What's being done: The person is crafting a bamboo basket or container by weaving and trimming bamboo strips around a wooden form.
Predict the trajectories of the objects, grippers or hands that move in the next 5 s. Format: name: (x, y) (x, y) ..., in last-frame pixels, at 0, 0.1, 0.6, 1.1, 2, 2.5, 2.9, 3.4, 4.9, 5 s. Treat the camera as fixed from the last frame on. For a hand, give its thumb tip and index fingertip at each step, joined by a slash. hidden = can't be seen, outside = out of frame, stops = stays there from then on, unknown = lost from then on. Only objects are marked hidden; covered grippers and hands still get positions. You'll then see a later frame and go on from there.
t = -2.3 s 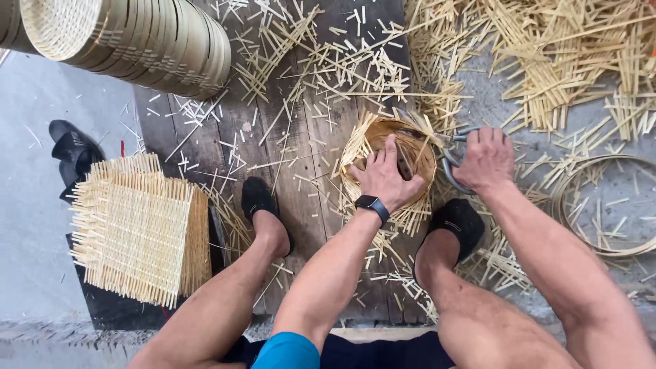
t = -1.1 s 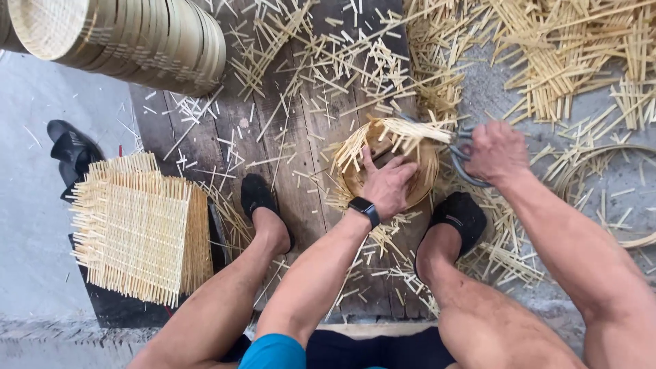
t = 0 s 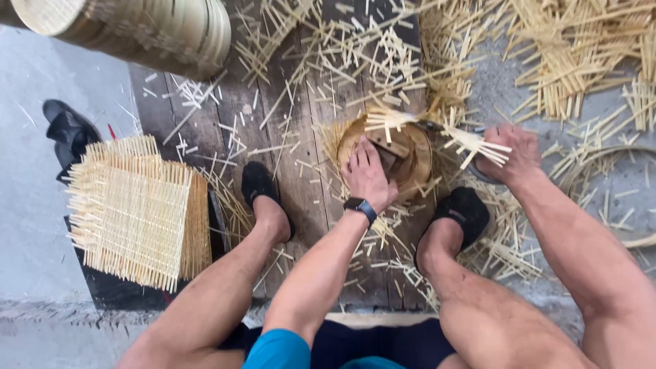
large metal scissors: (453, 137) (450, 143) (457, 142) (451, 143) (442, 143) (507, 113) (507, 123) stops
round wooden form with block handle: (387, 159) (392, 162) (390, 161) (386, 160) (387, 170) (390, 169) (397, 174) (398, 175) (417, 154) (418, 150)
round woven bamboo tray: (383, 161) (388, 165) (388, 163) (385, 161) (386, 171) (391, 169) (398, 173) (397, 174) (412, 131) (413, 127)
left hand: (391, 184)/(362, 139) (391, 188)/(367, 138) (373, 191)/(388, 137) (394, 189)/(404, 151) (387, 203)/(404, 192) (390, 128)/(388, 115) (412, 132)/(401, 125) (358, 162)/(355, 161) (383, 140)/(386, 126) (383, 137)/(386, 125)
right hand: (474, 152)/(490, 144) (461, 153)/(475, 131) (467, 150)/(480, 148) (463, 144)/(478, 134) (464, 148)/(484, 138) (471, 160)/(497, 143) (437, 162)/(443, 166) (439, 182)/(439, 183) (398, 181)/(444, 141) (399, 180)/(445, 141)

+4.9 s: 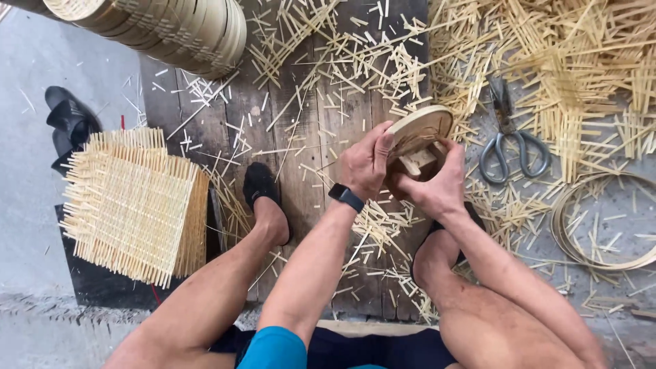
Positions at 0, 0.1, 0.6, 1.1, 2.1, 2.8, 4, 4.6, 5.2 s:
round wooden form with block handle: (418, 149) (419, 145) (477, 157) (474, 160) (443, 181) (443, 179) hidden hidden hidden
round woven bamboo tray: (415, 125) (416, 121) (363, 149) (349, 146) outside outside hidden hidden hidden
woven bamboo mat: (131, 213) (131, 213) (131, 213) (131, 213) (131, 213) (131, 213) (341, 156) (398, 144) (392, 154)
thin bamboo hoop: (609, 220) (609, 220) (609, 220) (609, 220) (609, 220) (609, 220) (609, 220) (609, 220) outside
left hand: (386, 133)/(389, 120) (386, 129)/(389, 118) (325, 116)/(328, 125) (390, 169)/(376, 143) outside outside (363, 204)/(375, 191) (345, 161)/(342, 155) (303, 145)/(268, 130)
right hand: (398, 175)/(444, 137) (399, 174)/(445, 138) (496, 182)/(491, 143) (498, 186)/(491, 153) (465, 198)/(461, 166) (467, 189)/(460, 160) (490, 138)/(444, 144) (461, 159)/(477, 149) (616, 244)/(618, 241)

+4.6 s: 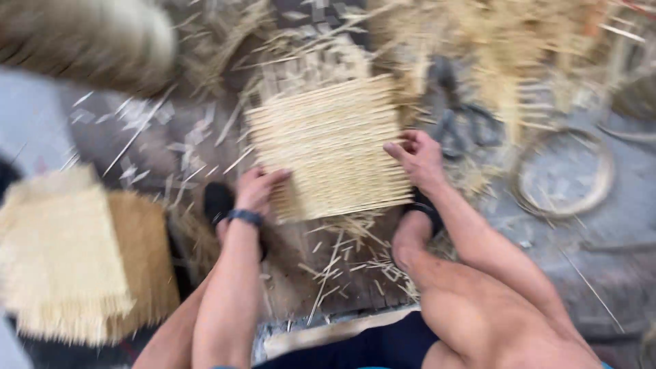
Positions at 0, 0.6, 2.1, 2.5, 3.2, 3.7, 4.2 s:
thin bamboo hoop: (563, 174) (571, 168) (481, 158) (446, 236) (398, 210) (354, 144) (305, 147)
thin bamboo hoop: hidden (570, 167) (655, 178) (588, 172) stops
left hand: (287, 175)/(283, 170) (240, 168)/(199, 159) (397, 119)/(405, 108) (342, 144)/(373, 154) (327, 103)/(319, 132) (264, 114)/(285, 141) (255, 141)/(263, 133)
right hand: (393, 152)/(404, 140) (531, 198)/(532, 195) outside (482, 129)/(457, 137) (489, 95)/(507, 140) (485, 87)/(464, 123) (394, 107)/(398, 100)

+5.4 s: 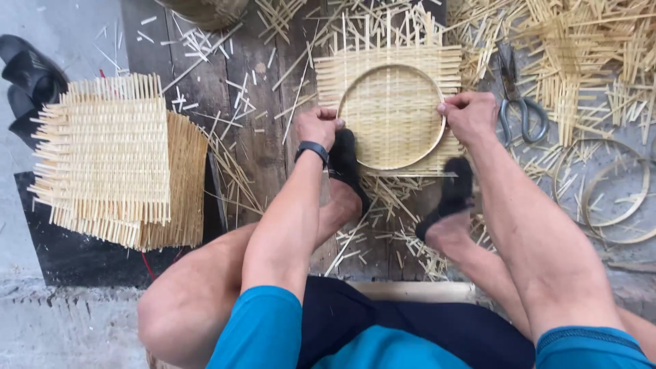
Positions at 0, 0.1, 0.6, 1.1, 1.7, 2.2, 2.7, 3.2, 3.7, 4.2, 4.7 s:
large metal scissors: (515, 97) (515, 97) (515, 97) (515, 97) (515, 97) (497, 95) (483, 141) (491, 112) (461, 141) (449, 115) (452, 116)
round wooden form with block handle: hidden hidden hidden hidden hidden (387, 87) (401, 101) (395, 110) (400, 106) (412, 107) (417, 115)
woven bamboo mat: (390, 108) (390, 108) (387, 93) (384, 87) (392, 96) (409, 79) (431, 78) (414, 97) (418, 89) (434, 91) (439, 95)
left hand: (339, 117)/(334, 109) (340, 118)/(335, 110) (380, 66)/(377, 57) (382, 68)/(382, 70) (376, 74)/(367, 66) (381, 142)/(397, 125) (417, 129)/(405, 63) (401, 142)/(386, 91) (425, 114)/(381, 79) (421, 131)/(392, 74) (413, 142)/(416, 74)
right hand: (440, 101)/(447, 97) (444, 101)/(450, 97) (359, 167)/(363, 119) (395, 73)/(393, 65) (480, 31)/(469, 44) (502, 132)/(516, 118) (482, 161)/(487, 158) (475, 115)/(462, 125) (460, 143)/(482, 134) (467, 118)/(486, 115) (473, 121)/(485, 116)

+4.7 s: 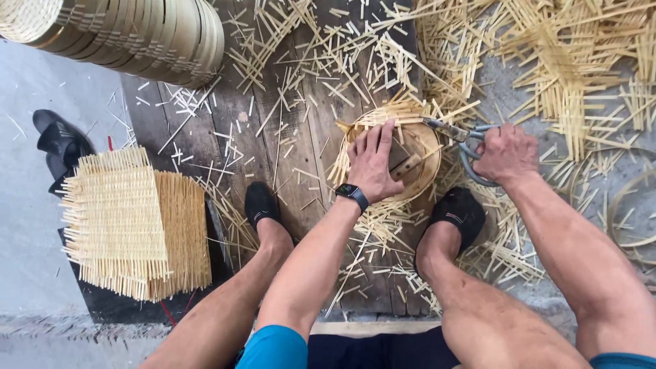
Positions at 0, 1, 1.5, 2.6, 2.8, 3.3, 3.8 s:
large metal scissors: (461, 138) (445, 139) (454, 157) (447, 138) (446, 131) (455, 141) (447, 139)
round wooden form with block handle: (398, 160) (383, 155) (384, 157) (385, 159) (386, 159) (384, 163) (384, 165)
woven bamboo mat: (392, 160) (381, 151) (381, 155) (384, 161) (385, 159) (383, 163) (384, 165)
left hand: (399, 186)/(389, 120) (382, 183)/(407, 138) (413, 173)/(385, 126) (419, 159)/(371, 134) (414, 167)/(377, 134) (402, 192)/(394, 140) (393, 196)/(409, 162)
right hand: (478, 149)/(494, 141) (433, 161)/(451, 176) (456, 179)/(487, 162) (461, 159)/(488, 133) (475, 146)/(490, 136) (470, 157)/(486, 136) (459, 145)/(482, 128)

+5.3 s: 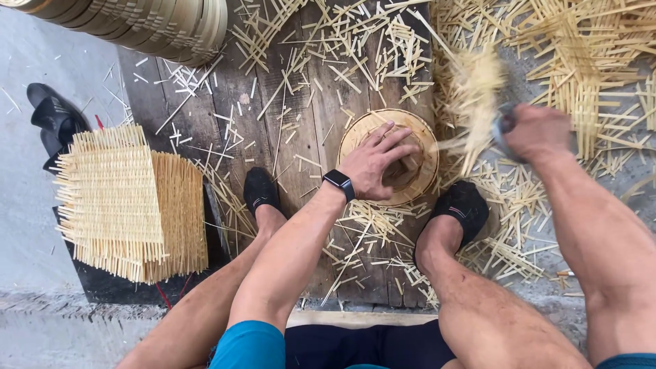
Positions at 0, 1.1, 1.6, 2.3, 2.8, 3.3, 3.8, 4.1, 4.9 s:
large metal scissors: (502, 131) (552, 100) stops
round wooden form with block handle: (391, 158) (396, 162) (400, 153) (414, 137) (469, 127) (494, 138) (516, 143) (515, 150) (398, 138)
woven bamboo mat: (388, 158) (398, 162) (402, 158) (393, 119) (370, 137) (360, 138) (37, 12) (28, 7) (49, 16)
left hand: (391, 188)/(414, 142) (352, 134)/(347, 131) (352, 159)/(357, 158) (380, 167)/(371, 145) (321, 119)/(329, 143) (401, 172)/(397, 150) (106, 0)/outside outside (351, 138)/(353, 128)
right hand: (500, 123)/(517, 125) (438, 167)/(439, 164) (446, 166)/(440, 168) (408, 162)/(445, 130) (484, 152)/(486, 124) (511, 154)/(518, 134) (528, 164)/(537, 143) (527, 166)/(539, 149) (452, 131)/(423, 126)

